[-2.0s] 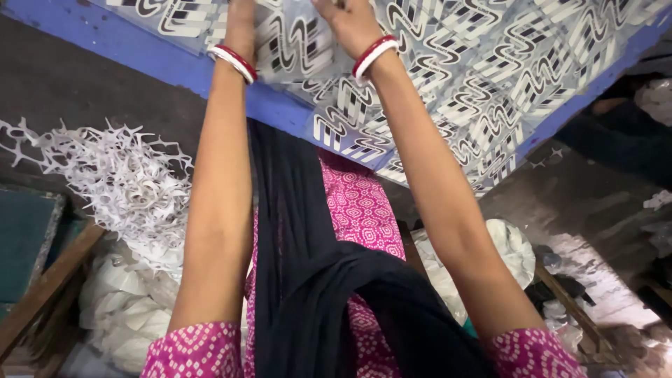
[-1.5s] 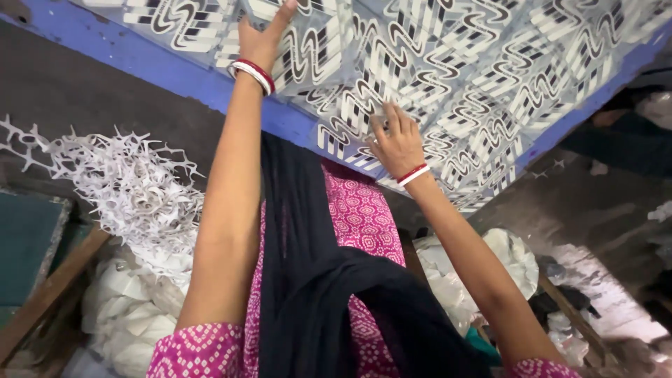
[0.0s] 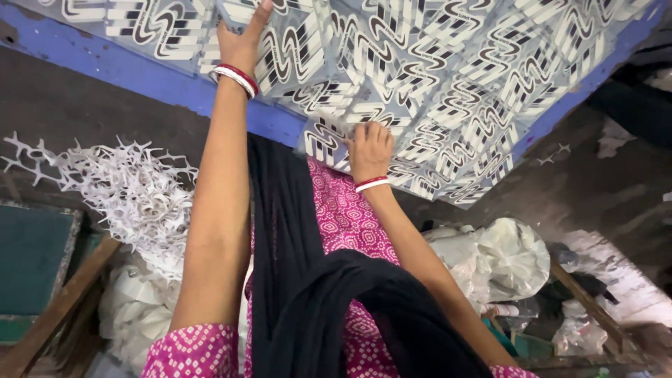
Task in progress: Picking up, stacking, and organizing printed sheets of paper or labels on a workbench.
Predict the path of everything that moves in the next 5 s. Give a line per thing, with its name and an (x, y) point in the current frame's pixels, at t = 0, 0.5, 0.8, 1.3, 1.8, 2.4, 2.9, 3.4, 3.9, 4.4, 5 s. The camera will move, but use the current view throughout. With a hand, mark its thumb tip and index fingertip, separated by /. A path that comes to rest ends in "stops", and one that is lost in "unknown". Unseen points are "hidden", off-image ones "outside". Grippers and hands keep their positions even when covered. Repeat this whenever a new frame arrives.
stack of printed plastic sheets: (281, 34) (276, 21) (276, 13) outside (277, 3) outside outside outside outside stops
small bunch of printed plastic sheets: (346, 136) (392, 52) (378, 94) outside outside outside outside outside outside outside outside
left hand: (266, 7)/(254, 7) (269, 3)/outside outside outside outside outside outside outside outside stops
right hand: (346, 141)/(358, 127) (423, 63)/(424, 41) (402, 82)/(404, 67) outside outside outside outside outside outside outside outside

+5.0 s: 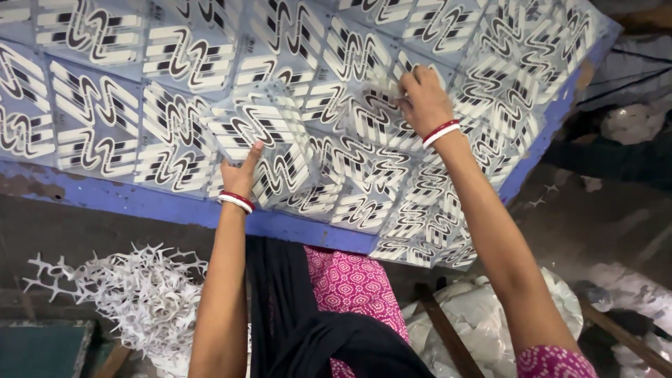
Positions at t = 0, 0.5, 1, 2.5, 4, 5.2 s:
stack of printed plastic sheets: (264, 147) (263, 149) (262, 150) (237, 161) (346, 187) (359, 107)
small bunch of printed plastic sheets: (384, 116) (428, 81) (372, 164) (269, 138) hidden hidden
left hand: (259, 145)/(249, 142) (261, 146)/(252, 143) (260, 148)/(250, 141) (209, 163)/(248, 147) (355, 224)/(350, 204) (344, 130)/(328, 93)
right hand: (399, 104)/(404, 89) (454, 95)/(454, 74) (395, 148)/(389, 135) (267, 180)/(274, 172) (367, 222)/(366, 187) (361, 142)/(380, 112)

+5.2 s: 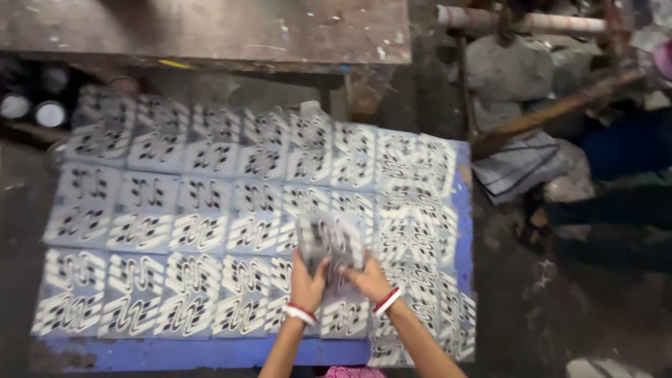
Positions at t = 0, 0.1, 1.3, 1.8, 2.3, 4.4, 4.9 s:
stack of printed plastic sheets: (332, 244) (339, 219) outside outside outside (23, 373) (45, 294)
left hand: (325, 260)/(308, 241) (323, 237)/(304, 215) (314, 14)/outside outside outside unknown
right hand: (342, 267)/(350, 243) (344, 243)/(351, 220) (330, 15)/(334, 1) unknown

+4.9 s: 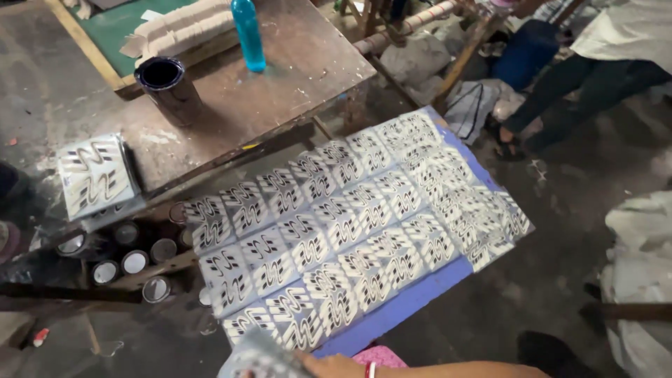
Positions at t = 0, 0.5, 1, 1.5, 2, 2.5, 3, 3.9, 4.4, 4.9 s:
stack of printed plastic sheets: (262, 359) (271, 364) (187, 171) (150, 142) (163, 149) (163, 149) hidden hidden hidden hidden
right hand: (313, 370)/(296, 350) (283, 374)/(289, 344) (187, 192)/(188, 178) (145, 149)/(152, 148) (173, 168)/(191, 164) (369, 377)/outside outside (567, 376)/(566, 373) (585, 263)/(583, 259) (618, 221)/(610, 218)

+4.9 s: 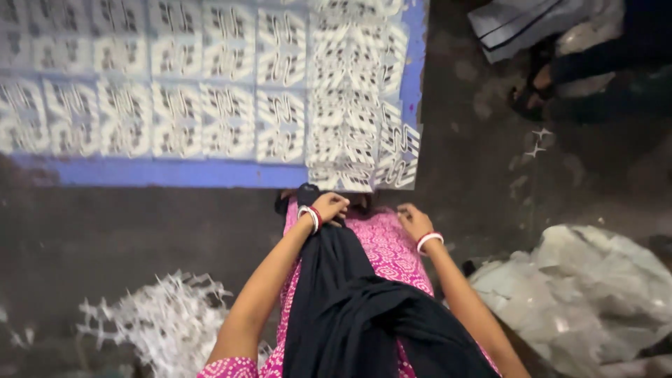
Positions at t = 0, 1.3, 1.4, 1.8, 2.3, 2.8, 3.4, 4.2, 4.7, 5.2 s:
stack of printed plastic sheets: (342, 171) (354, 162) (351, 162) (342, 158) (342, 158) (340, 160) (347, 165) (342, 178) (344, 155) (350, 163)
printed plastic sheet: (397, 155) (441, 115) (444, 105) (386, 116) (362, 132) (355, 134) (364, 141) hidden hidden hidden
printed plastic sheet: hidden hidden hidden hidden hidden hidden (352, 87) (332, 132) (346, 109) (344, 97)
left hand: (349, 200)/(348, 201) (356, 165)/(352, 164) (355, 164)/(350, 162) (338, 156)/(340, 152) (312, 159)/(331, 151) (333, 153)/(333, 151) (336, 163)/(336, 161) (332, 180)/(332, 179) (336, 157)/(332, 159) (344, 168)/(340, 169)
right hand: (399, 216)/(400, 208) (458, 121)/(458, 121) (456, 117)/(459, 117) (394, 126)/(397, 124) (357, 107)/(355, 104) (336, 113)/(329, 107) (367, 110)/(360, 118) (366, 138)/(364, 143) (368, 135)/(378, 136) (343, 84)/(339, 48)

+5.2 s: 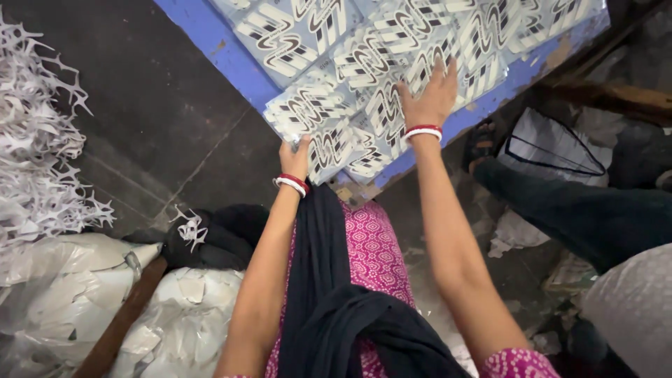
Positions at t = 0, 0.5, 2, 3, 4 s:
printed plastic sheet: (433, 68) (433, 44) (376, 114) (343, 81) (361, 114)
left hand: (306, 135)/(302, 130) (310, 135)/(307, 128) (313, 127)/(311, 123) (322, 131)/(314, 125) (311, 133)/(309, 123)
right hand: (399, 85)/(440, 58) (444, 80)/(450, 62) (409, 121)/(408, 110) (357, 139)/(353, 127) (387, 105)/(374, 99)

